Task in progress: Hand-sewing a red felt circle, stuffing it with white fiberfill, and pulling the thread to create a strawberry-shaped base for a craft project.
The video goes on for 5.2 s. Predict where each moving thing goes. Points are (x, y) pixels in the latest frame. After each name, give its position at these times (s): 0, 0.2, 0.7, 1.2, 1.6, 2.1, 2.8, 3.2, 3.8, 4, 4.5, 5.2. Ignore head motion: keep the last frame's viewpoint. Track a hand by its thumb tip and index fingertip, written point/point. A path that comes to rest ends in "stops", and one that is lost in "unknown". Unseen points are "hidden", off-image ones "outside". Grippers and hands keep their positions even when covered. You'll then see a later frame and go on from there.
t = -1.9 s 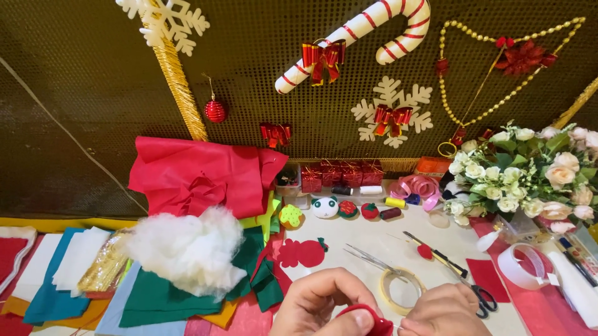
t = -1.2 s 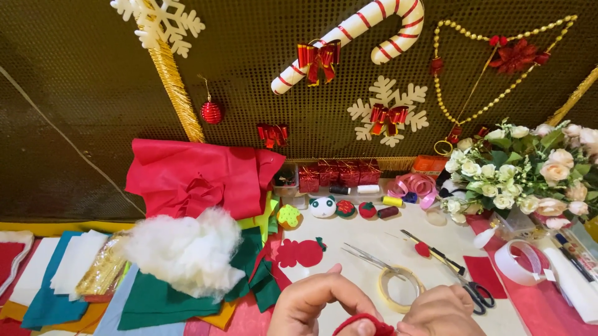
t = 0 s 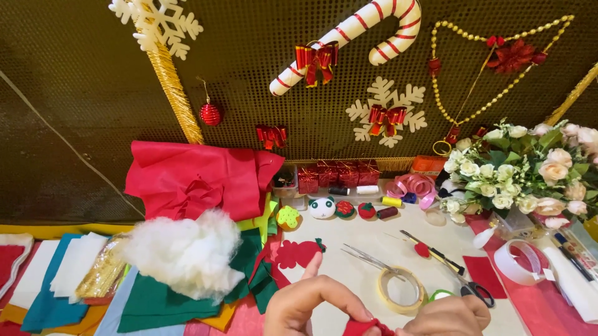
red felt cone: (368, 329) (368, 329) (365, 333) (369, 334) outside outside outside outside outside outside outside outside
left hand: (368, 325)/(355, 321) (366, 327)/(356, 322) (363, 330)/(354, 333) (363, 334)/(356, 332) (359, 335)/outside outside outside/(359, 333) outside/(358, 335) outside outside outside outside
right hand: (395, 328)/outside (396, 335)/outside (430, 315)/(429, 312) (423, 315)/(438, 302) outside outside outside outside outside outside outside outside

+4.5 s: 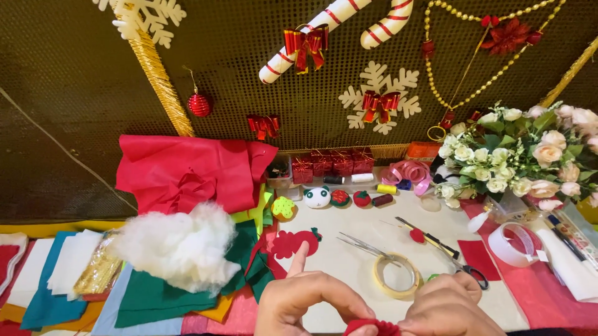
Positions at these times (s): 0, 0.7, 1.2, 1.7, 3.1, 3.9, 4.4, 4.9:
red felt cone: (373, 328) (378, 331) (380, 332) outside (377, 331) (375, 329) (383, 332) (381, 331)
left hand: (368, 330)/(355, 323) (368, 335)/(359, 329) (369, 334)/(361, 330) outside (375, 335)/(367, 295) (380, 326)/(374, 313) (377, 329)/(374, 322) (374, 331)/(374, 325)
right hand: outside/(406, 327) outside/(409, 333) outside outside outside (420, 319)/(430, 319) outside (416, 335)/outside

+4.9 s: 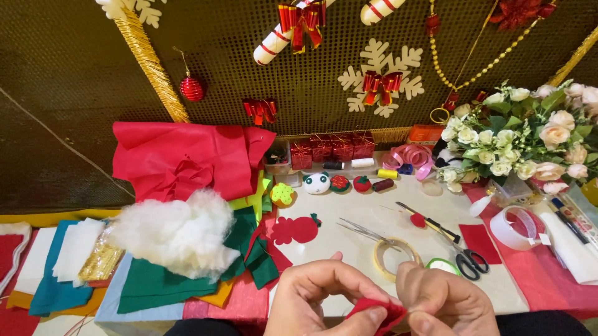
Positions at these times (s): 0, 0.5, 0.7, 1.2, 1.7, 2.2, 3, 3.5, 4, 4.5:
red felt cone: (378, 315) (380, 315) (381, 314) (380, 314) (380, 318) (382, 321) (384, 322) (380, 320) (368, 306) (366, 290)
sewing needle with thread: (407, 313) (408, 313) (408, 312) (407, 310) (407, 309) (408, 309) (409, 317) (405, 313) (394, 305) (387, 279)
left hand: (371, 314)/(371, 309) (370, 313)/(372, 312) (369, 311)/(373, 310) (368, 308)/(371, 306) (373, 317)/(373, 310) (377, 318)/(373, 313) (379, 315)/(372, 313) (378, 315)/(373, 311) (372, 311)/(374, 298) (378, 303)/(360, 250)
right hand: (414, 318)/(424, 320) (412, 316)/(422, 319) (413, 315)/(424, 318) (415, 313)/(424, 316) (413, 313)/(425, 316) (414, 316)/(425, 319) (417, 329)/(424, 329) (403, 332)/(408, 328) (397, 314)/(405, 310) (397, 283)/(389, 281)

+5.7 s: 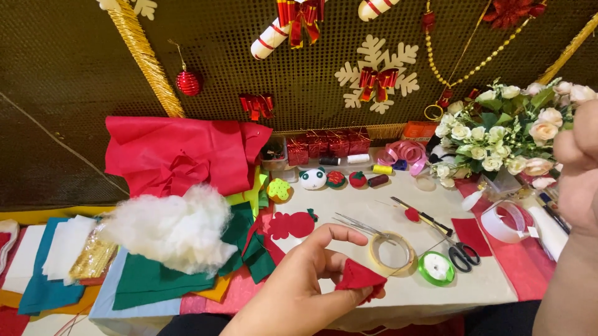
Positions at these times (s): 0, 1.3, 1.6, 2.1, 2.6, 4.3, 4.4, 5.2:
red felt cone: (360, 279) (357, 247) (359, 249) (346, 275) (334, 283) (322, 307) stops
sewing needle with thread: hidden hidden hidden (374, 273) (375, 279) (349, 319) (353, 318) (353, 284)
left hand: (368, 296)/(368, 244) (339, 280)/(360, 256) (362, 270)/(361, 261) (350, 288)/(362, 255) (348, 275)/(350, 263) (342, 317)/(341, 305) (343, 315)/(341, 297) (345, 312)/(336, 277)
right hand: outside (373, 260)/(376, 270) (377, 256)/(379, 266) (375, 287)/(378, 279) (397, 282)/(393, 273) (373, 325)/outside (375, 331)/(378, 326) (371, 301)/(366, 288)

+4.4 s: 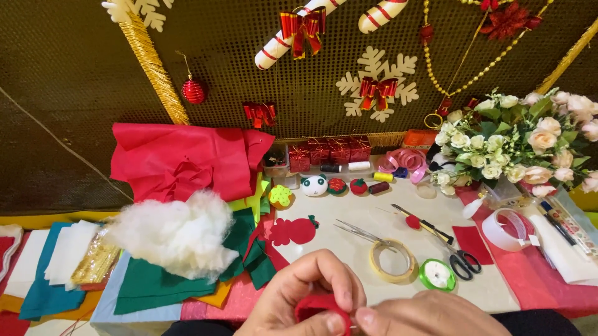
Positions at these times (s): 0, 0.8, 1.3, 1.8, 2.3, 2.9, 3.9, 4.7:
sewing needle with thread: (354, 324) (354, 289) (358, 296) (357, 296) (359, 297) (368, 303) (367, 308) (368, 311)
left hand: (344, 320)/(342, 303) (346, 318)/(337, 282) (344, 314)/(336, 290) (340, 311)/(332, 289) (340, 314)/(333, 288) (339, 316)/(335, 296) (333, 306)/(337, 303) (338, 303)/(339, 307)
right hand: outside/(380, 332) (372, 306)/(367, 294) (375, 311)/(374, 298) (372, 322)/(370, 300) (380, 329)/(369, 306) (376, 322)/(390, 303) (381, 325)/(387, 311) outside/(387, 316)

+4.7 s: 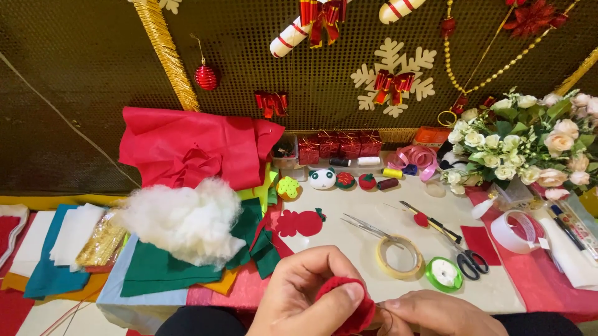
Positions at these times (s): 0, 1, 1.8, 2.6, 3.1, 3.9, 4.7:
red felt cone: (347, 305) (351, 306) (352, 313) stops
left hand: (351, 295)/(353, 299) (353, 298)/(357, 299) (364, 313)/(355, 305) (369, 313)/(357, 305) (356, 316)/(357, 311) (350, 303)/(356, 310) (351, 303)/(356, 307)
right hand: outside/(398, 311) outside/(398, 307) (402, 314)/(399, 326) (396, 309)/(402, 329) (397, 315)/(404, 331) (401, 314)/(401, 328) (393, 333)/(393, 306)

